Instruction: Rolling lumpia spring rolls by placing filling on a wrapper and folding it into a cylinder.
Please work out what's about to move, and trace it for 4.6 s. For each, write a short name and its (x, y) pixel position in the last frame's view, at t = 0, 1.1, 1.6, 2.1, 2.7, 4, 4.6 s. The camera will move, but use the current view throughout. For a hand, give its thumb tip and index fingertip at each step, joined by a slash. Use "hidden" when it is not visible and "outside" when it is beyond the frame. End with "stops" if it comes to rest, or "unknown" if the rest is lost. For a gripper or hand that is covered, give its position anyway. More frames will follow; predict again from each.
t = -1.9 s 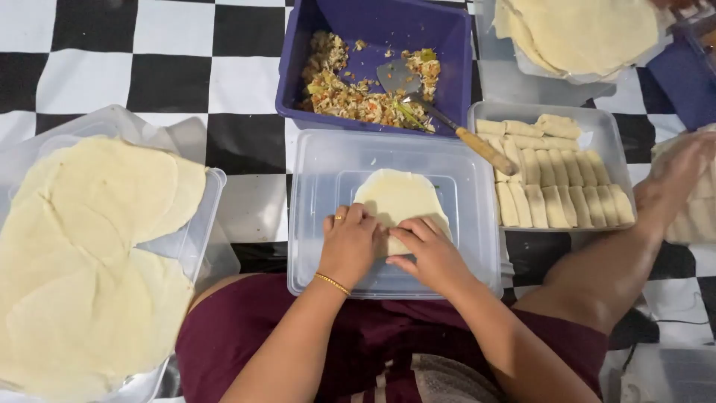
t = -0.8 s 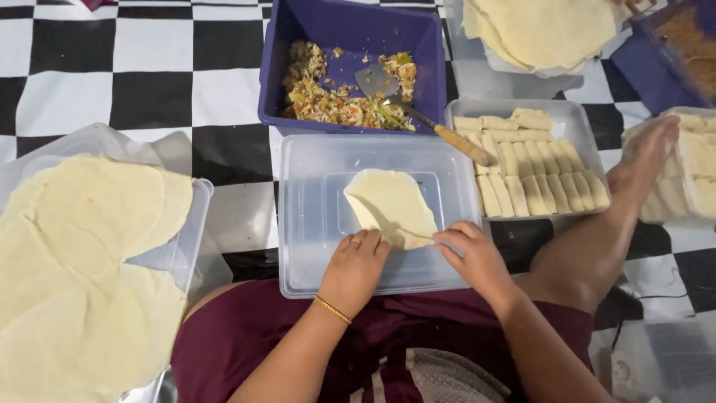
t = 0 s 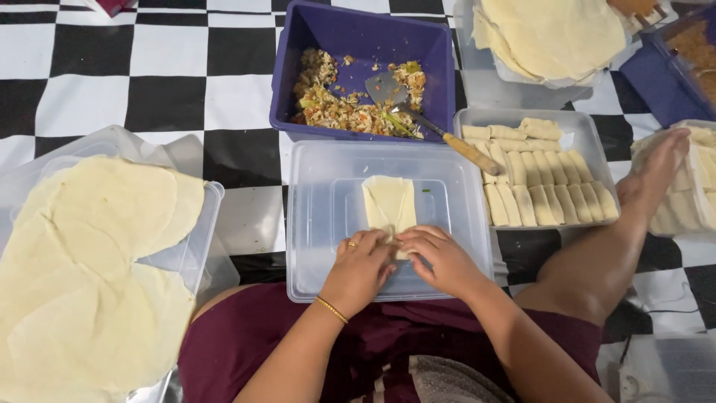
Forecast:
pale lumpia wrapper: (390, 213) (385, 218) (385, 215) (386, 211) (380, 197) (383, 205) (500, 174)
left hand: (393, 271)/(389, 255) (390, 270)/(381, 243) (386, 256)/(383, 242) (380, 254)/(377, 230) (370, 223)/(369, 202) (336, 189)/(395, 185) (391, 220)/(381, 186)
right hand: (410, 254)/(401, 250) (397, 267)/(397, 243) (400, 253)/(400, 244) (402, 245)/(401, 235) (402, 216)/(392, 202) (389, 248)/(396, 174) (500, 179)/(500, 162)

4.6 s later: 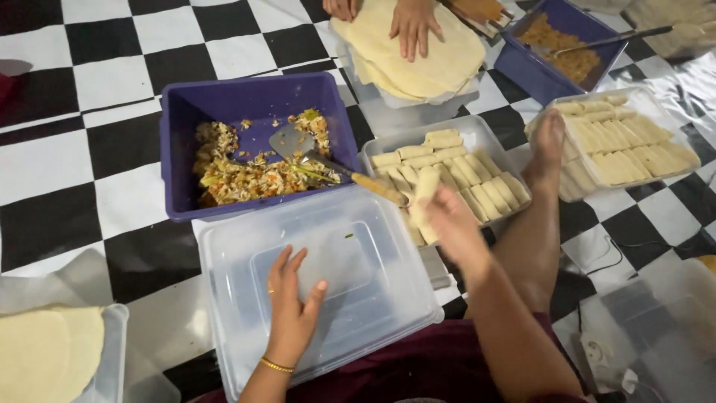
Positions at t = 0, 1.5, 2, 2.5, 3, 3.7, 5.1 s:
pale lumpia wrapper: hidden outside outside outside outside outside (348, 367)
left hand: (326, 284)/(308, 251) outside outside outside outside (325, 363)/(321, 362) (327, 353)/(325, 353)

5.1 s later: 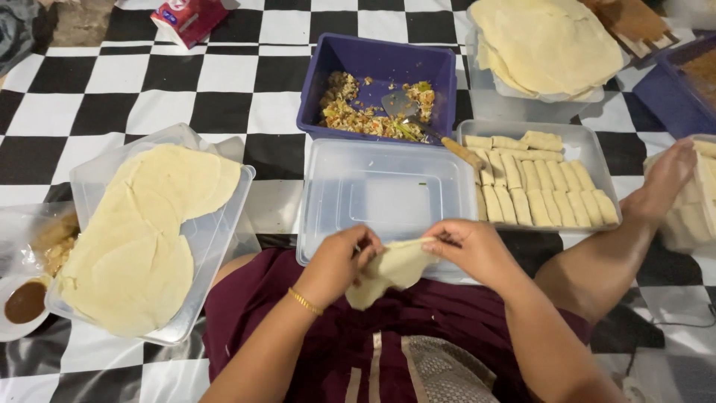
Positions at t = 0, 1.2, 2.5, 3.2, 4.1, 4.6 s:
pale lumpia wrapper: (392, 269) (400, 211) (391, 215) stops
metal spatula with wooden handle: (433, 132) (433, 132) (399, 113) (396, 123) (477, 204) (472, 216)
left hand: (378, 252)/(376, 253) (370, 203)/(362, 176) (352, 185)/(343, 170) (351, 182)/(344, 170) (345, 186)/(349, 169) (377, 215)/(378, 215)
right hand: (428, 250)/(425, 241) (423, 153)/(418, 148) (430, 132)/(443, 130) (439, 145)/(440, 134) (579, 250)/(562, 238) (561, 270)/(552, 240)

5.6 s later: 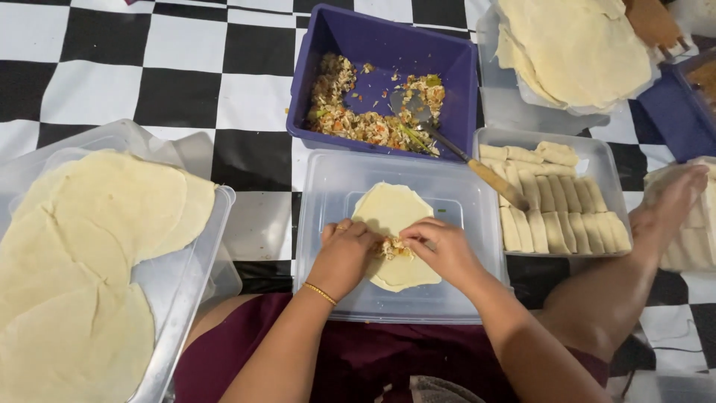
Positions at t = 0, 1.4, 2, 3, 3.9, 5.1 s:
pale lumpia wrapper: (394, 233) (392, 224) (396, 222) (405, 219) (401, 218) (407, 205)
left hand: (376, 250)/(380, 243) (371, 262)/(368, 257) (358, 265)/(355, 256) (391, 252)/(390, 230) (391, 260)/(394, 246) (390, 224)/(394, 204)
right hand: (406, 243)/(401, 237) (421, 247)/(417, 245) (381, 263)/(377, 246) (426, 245)/(422, 242) (403, 260)/(400, 239) (423, 228)/(413, 206)

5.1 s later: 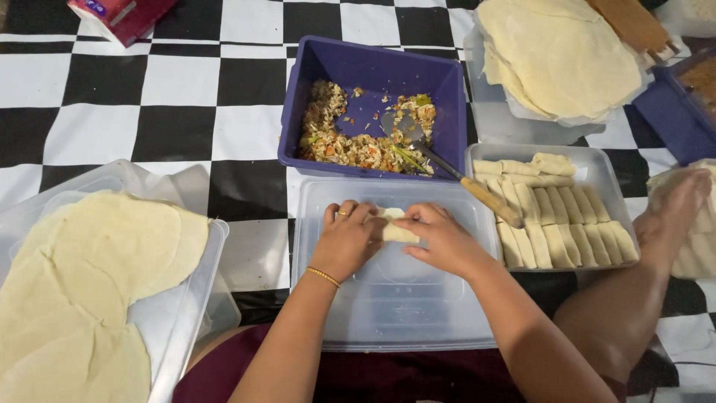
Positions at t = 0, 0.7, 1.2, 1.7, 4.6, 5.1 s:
pale lumpia wrapper: (394, 225) (409, 202) (408, 225) (429, 235) hidden hidden
pale lumpia wrapper: hidden hidden hidden hidden (51, 379) (43, 396)
left hand: (376, 248)/(380, 227) (397, 215)/(397, 191) (386, 212)/(419, 203) (394, 233)/(431, 215) outside outside/(38, 401)
right hand: (409, 250)/(398, 227) (417, 214)/(408, 190) (410, 274)/(415, 198) (436, 255)/(428, 226) unknown

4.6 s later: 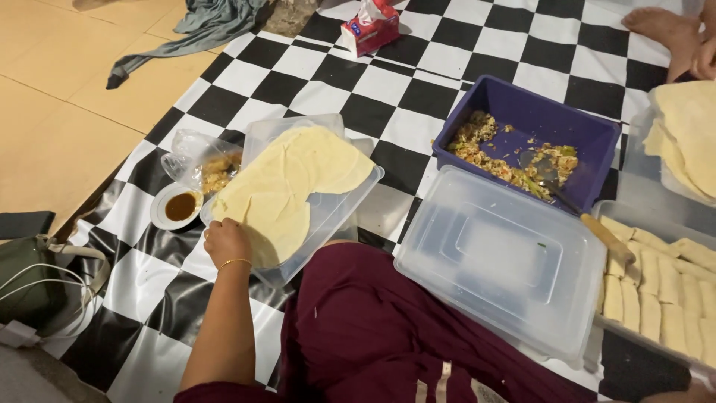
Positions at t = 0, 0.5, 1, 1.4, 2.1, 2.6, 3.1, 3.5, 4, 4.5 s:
pale lumpia wrapper: (266, 227) (274, 222) (327, 230) (476, 333) (512, 310) (508, 244) (520, 265) (516, 265) stops
metal spatula with wooden handle: (571, 206) (571, 206) (571, 206) (571, 206) (571, 206) (571, 206) (600, 205) (576, 156) (552, 169) (552, 179)
left hand: (236, 224)/(234, 230) (262, 232)/(267, 226) (346, 245)/(344, 232) (468, 298)/(473, 288) (503, 271)/(501, 266) (488, 274)/(491, 270) (513, 250)/(514, 226) (513, 252)/(503, 217) (501, 235)/(496, 214) (494, 216)/(505, 201)

